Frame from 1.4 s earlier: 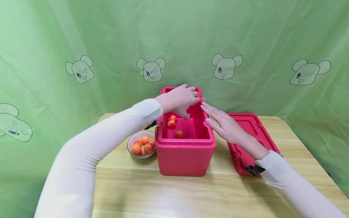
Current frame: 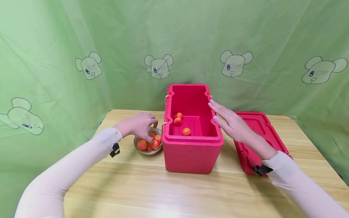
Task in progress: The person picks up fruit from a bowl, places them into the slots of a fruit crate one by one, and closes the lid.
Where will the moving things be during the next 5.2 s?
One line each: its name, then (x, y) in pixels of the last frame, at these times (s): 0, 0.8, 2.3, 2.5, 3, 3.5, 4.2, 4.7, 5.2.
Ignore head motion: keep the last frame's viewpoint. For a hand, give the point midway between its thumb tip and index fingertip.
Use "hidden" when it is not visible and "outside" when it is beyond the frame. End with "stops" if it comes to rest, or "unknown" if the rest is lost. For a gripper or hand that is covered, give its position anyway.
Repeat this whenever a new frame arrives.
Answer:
small orange-red fruit: (155, 144) (156, 143) (158, 96) (169, 93) (193, 95) (200, 102) (200, 107) (188, 124) (188, 124)
left hand: (163, 133) (164, 144) (167, 98) (177, 94) (199, 97) (208, 104) (210, 108) (208, 108) (199, 98)

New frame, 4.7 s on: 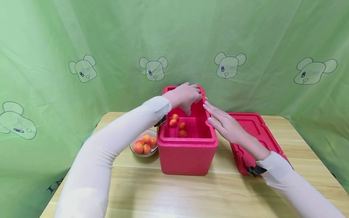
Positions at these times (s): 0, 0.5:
left hand: (203, 109) (193, 99)

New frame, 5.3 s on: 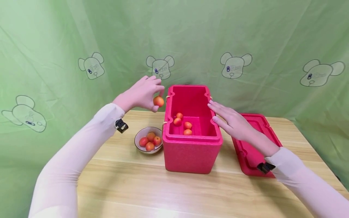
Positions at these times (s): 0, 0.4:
plump orange fruit: (159, 102) (173, 93)
left hand: (168, 102) (182, 94)

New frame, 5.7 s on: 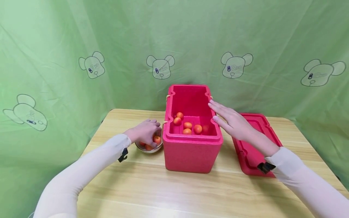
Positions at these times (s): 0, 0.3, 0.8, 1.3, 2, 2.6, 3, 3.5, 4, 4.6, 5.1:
small orange-red apple-like fruit: (157, 140) (157, 138) (152, 128) (149, 118) (162, 100) (183, 93) (198, 92) (203, 97) (202, 100) (179, 127) (179, 127)
left hand: (166, 140) (166, 138) (161, 129) (158, 118) (170, 101) (191, 95) (205, 94) (210, 99) (210, 102) (211, 102) (206, 99)

